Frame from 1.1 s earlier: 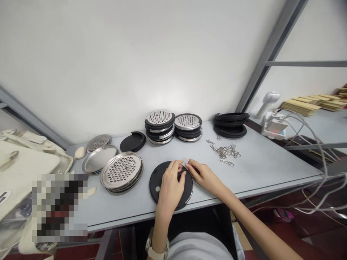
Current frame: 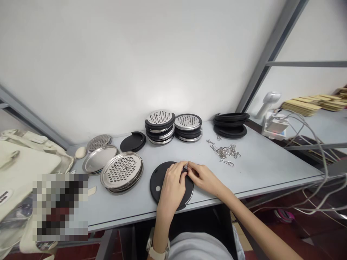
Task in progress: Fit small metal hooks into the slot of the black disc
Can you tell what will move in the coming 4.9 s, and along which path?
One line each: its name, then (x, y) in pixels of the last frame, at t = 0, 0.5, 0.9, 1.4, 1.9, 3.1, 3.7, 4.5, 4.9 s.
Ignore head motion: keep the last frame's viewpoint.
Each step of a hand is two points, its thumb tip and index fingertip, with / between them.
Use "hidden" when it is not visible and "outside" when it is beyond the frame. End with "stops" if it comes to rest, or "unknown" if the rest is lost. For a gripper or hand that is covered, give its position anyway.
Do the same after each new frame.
left hand: (183, 173)/(191, 165) (184, 172)/(193, 168) (183, 172)/(191, 168) (183, 171)/(191, 170) (183, 172)/(193, 168) (183, 172)/(192, 172) (183, 172)/(191, 170) (183, 171)/(186, 162) (182, 171)/(188, 165)

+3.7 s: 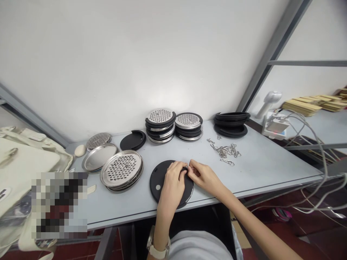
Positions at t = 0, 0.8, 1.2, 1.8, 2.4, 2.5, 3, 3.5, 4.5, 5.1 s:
left hand: (183, 171)/(192, 168) (183, 170)/(186, 161) (183, 170)/(189, 164) (183, 170)/(190, 165) (182, 169)/(185, 160) (183, 170)/(185, 161) (184, 171)/(191, 164) stops

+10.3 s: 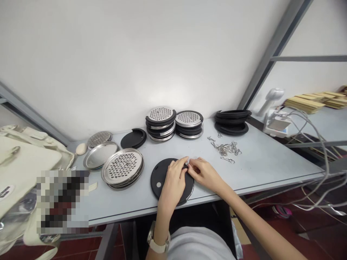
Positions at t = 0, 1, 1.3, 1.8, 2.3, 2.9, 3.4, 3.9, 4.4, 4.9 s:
right hand: (189, 167)/(195, 173) (189, 163)/(192, 170) (189, 164)/(187, 170) (188, 164)/(190, 172) (189, 164)/(190, 172) (189, 166)/(192, 173) (189, 167)/(194, 172) (189, 167)/(194, 172) (189, 166)/(195, 171) (192, 160)/(196, 167)

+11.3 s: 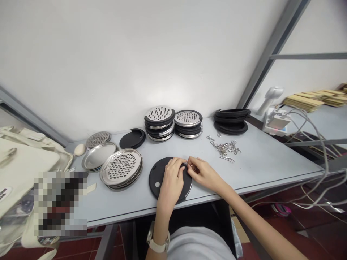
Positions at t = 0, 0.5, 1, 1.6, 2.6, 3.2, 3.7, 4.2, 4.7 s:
left hand: (182, 168)/(190, 166) (182, 167)/(189, 165) (182, 167)/(189, 165) (182, 168)/(189, 166) (182, 167)/(190, 163) (182, 167)/(190, 163) (182, 167)/(192, 163) (182, 167)/(185, 156) (181, 167)/(188, 162)

